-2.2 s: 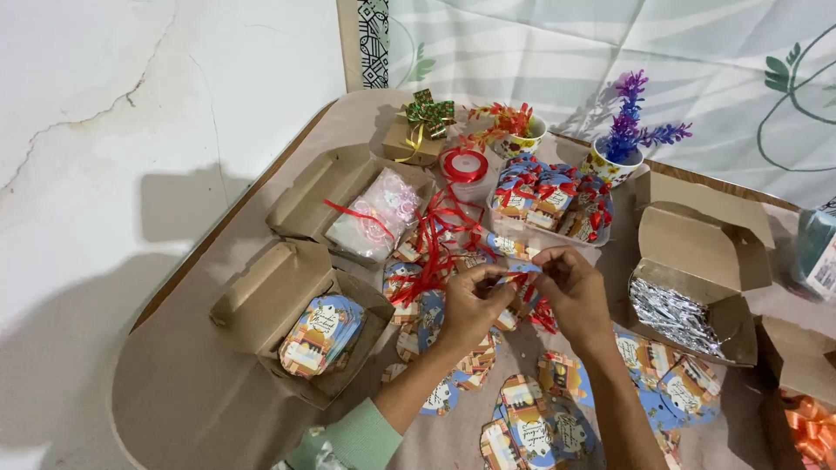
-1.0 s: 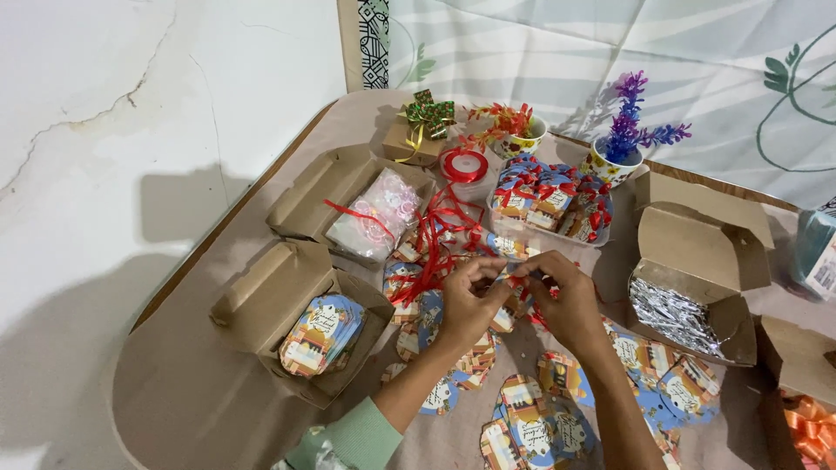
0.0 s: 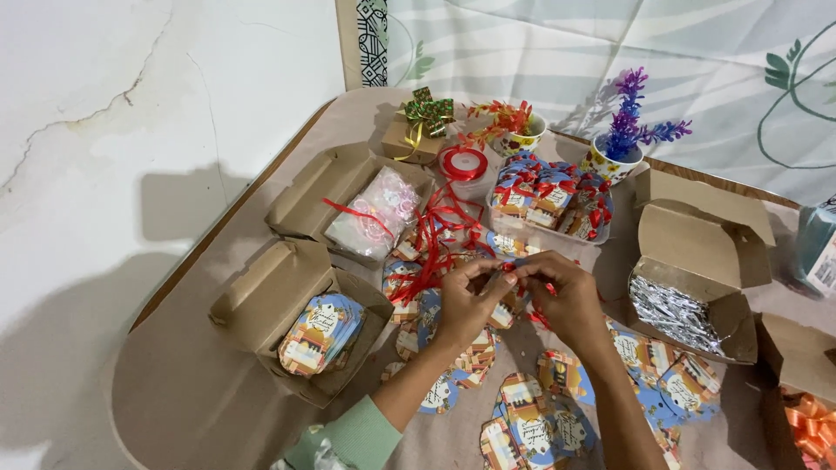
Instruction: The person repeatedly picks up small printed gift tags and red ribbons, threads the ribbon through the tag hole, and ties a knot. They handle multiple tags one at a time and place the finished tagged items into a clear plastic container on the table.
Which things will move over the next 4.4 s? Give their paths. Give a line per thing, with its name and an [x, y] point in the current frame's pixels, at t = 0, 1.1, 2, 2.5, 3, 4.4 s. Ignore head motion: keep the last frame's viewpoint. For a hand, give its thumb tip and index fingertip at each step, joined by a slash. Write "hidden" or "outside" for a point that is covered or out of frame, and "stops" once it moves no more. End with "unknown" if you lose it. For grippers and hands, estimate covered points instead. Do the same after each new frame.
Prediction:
printed gift tag with red bow: [506, 285] [513, 289] [512, 273] [518, 272] [529, 258] [563, 211]
left hand: [514, 275]/[507, 269] [517, 288]/[511, 268] [502, 271]/[503, 276] [512, 281]/[506, 283] [518, 278]/[509, 279] [496, 273]/[501, 270]
right hand: [523, 279]/[516, 274] [534, 281]/[531, 276] [520, 284]/[520, 284] [572, 253]/[563, 250] [558, 248]/[553, 239] [585, 203]/[581, 203]

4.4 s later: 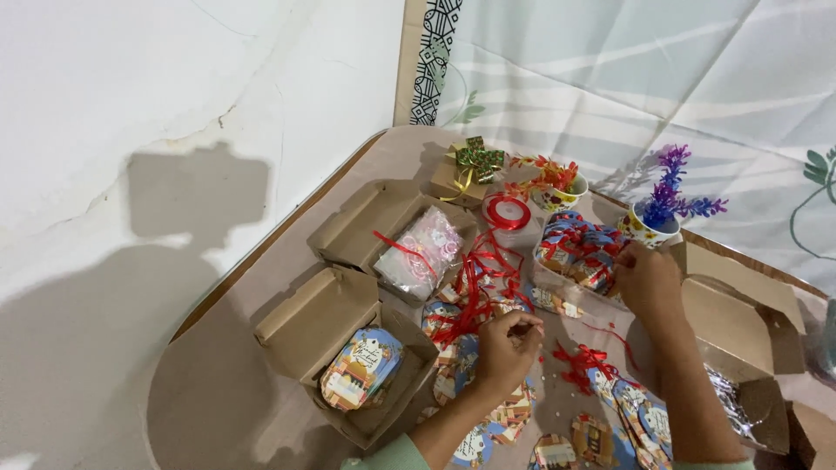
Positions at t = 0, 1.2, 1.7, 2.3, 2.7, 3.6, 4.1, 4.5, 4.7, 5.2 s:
printed gift tag with red bow: [601, 272] [587, 266] stops
right hand: [623, 268]/[620, 267] [592, 285]/[584, 288] [583, 279]/[588, 292] [585, 278]/[583, 286] [620, 263]/[618, 268] [608, 277]/[604, 280] [624, 274]/[608, 266] [625, 252]/[608, 249] [616, 252]/[600, 245] [621, 245]/[609, 239]

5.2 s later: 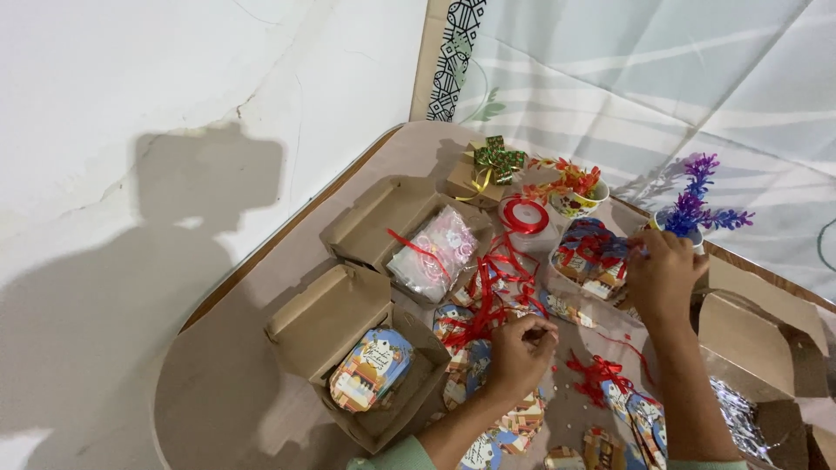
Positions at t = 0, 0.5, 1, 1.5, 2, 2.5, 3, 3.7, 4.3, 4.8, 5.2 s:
blue and tan printed gift tag: hidden [516, 376] [514, 374] [556, 360] [562, 399] [567, 409] stops
left hand: [553, 334]/[556, 333] [512, 293]/[516, 285] [517, 300]/[516, 296] [558, 338]/[565, 319] [569, 373]/[582, 360] [571, 384]/[585, 375] [645, 337]/[654, 329] [647, 356]/[654, 349] [634, 355]/[633, 350] stops
right hand: [645, 254]/[632, 246] [520, 370]/[528, 345] [528, 369]/[535, 355] [599, 347]/[589, 333] [700, 403]/[705, 397] [703, 381]/[704, 380] [725, 373]/[724, 368] [715, 376]/[706, 370] [724, 380]/[708, 383] [716, 413]/[722, 404] [757, 407]/[744, 408]

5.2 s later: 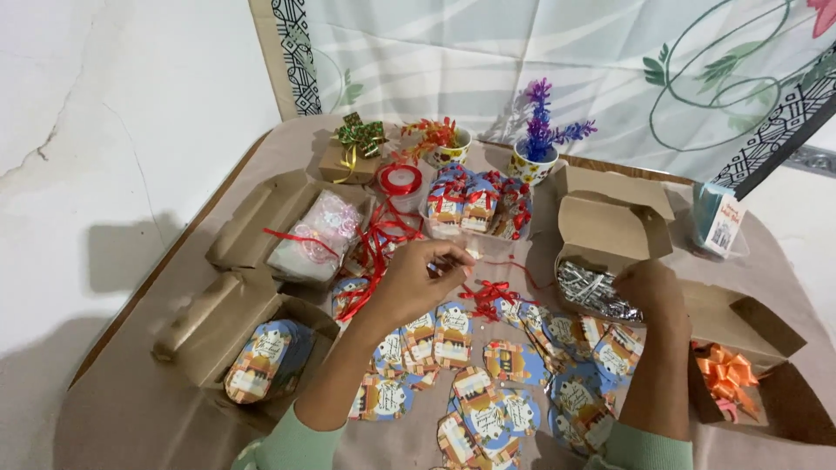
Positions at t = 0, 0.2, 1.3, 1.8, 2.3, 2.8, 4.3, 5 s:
silver twist tie: hidden hidden hidden hidden [497, 263] [469, 257] [488, 259] [475, 263]
left hand: [471, 270]/[475, 269] [470, 271]/[475, 269] [468, 275]/[475, 271] [476, 279]/[481, 278] [473, 257]/[476, 248] [463, 246]/[456, 245] [463, 264]/[466, 255] [464, 267]/[468, 259]
right hand: [626, 286]/[619, 290] [631, 286]/[619, 287] [614, 296]/[609, 293] [644, 278]/[634, 281] [513, 269]/[504, 269] [482, 274]/[476, 267] [520, 279]/[512, 281] [514, 280]/[511, 280]

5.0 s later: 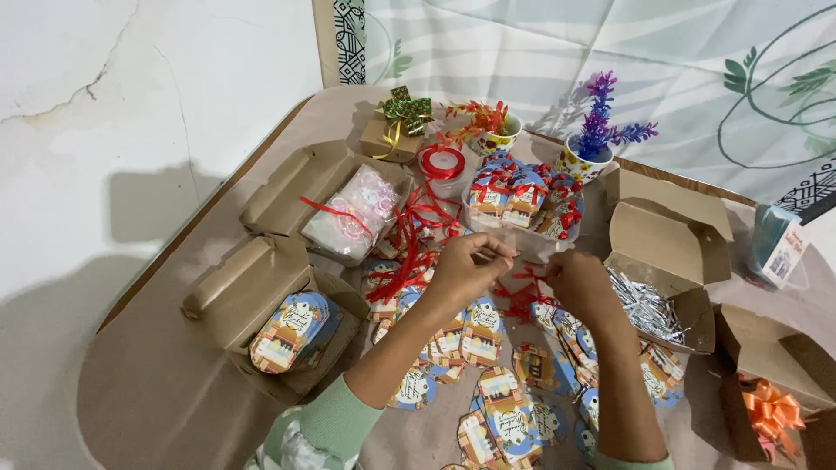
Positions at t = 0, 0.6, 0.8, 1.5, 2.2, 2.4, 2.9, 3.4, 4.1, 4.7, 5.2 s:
silver twist tie: [519, 260] [521, 268] [521, 270] [510, 240] [520, 237] [524, 239] [513, 246] [519, 251] [526, 253] [528, 254] [536, 256]
small red ribbon bow: [532, 277] [519, 273] [521, 276] [510, 238] [513, 241] [515, 243] [517, 249] [528, 265] stops
left hand: [506, 262]/[511, 254] [516, 278]/[519, 267] [512, 275]/[518, 265] [500, 244]/[503, 228] [511, 243]/[505, 225] [510, 242]/[503, 225] [505, 244]/[499, 225] [522, 262]/[511, 229] [522, 263]/[511, 223] [521, 262]/[515, 225] [522, 266]/[517, 232]
right hand: [550, 281]/[545, 280] [537, 274]/[527, 272] [537, 270]/[526, 265] [527, 261]/[543, 211] [514, 251]/[543, 227] [514, 253]/[542, 228] [517, 266]/[518, 237] [536, 254]/[534, 235] [533, 259]/[531, 248] [535, 253]/[527, 257] [540, 257]/[535, 264]

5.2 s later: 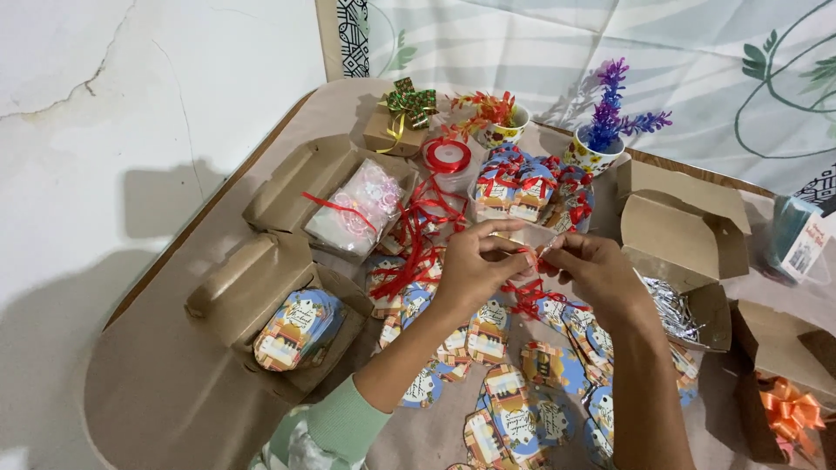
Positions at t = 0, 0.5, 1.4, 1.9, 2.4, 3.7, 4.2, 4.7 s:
left hand: [526, 260]/[522, 226] [536, 266]/[539, 235] [535, 264]/[530, 224] [535, 262]/[524, 213] [532, 252]/[529, 234] [531, 253]/[534, 240] stops
right hand: [545, 251]/[540, 258] [548, 248]/[536, 246] [539, 252]/[531, 246] [535, 246]/[535, 245] [533, 244]/[529, 244] [540, 241]/[534, 244] [534, 243]/[526, 242] [537, 235]/[529, 241]

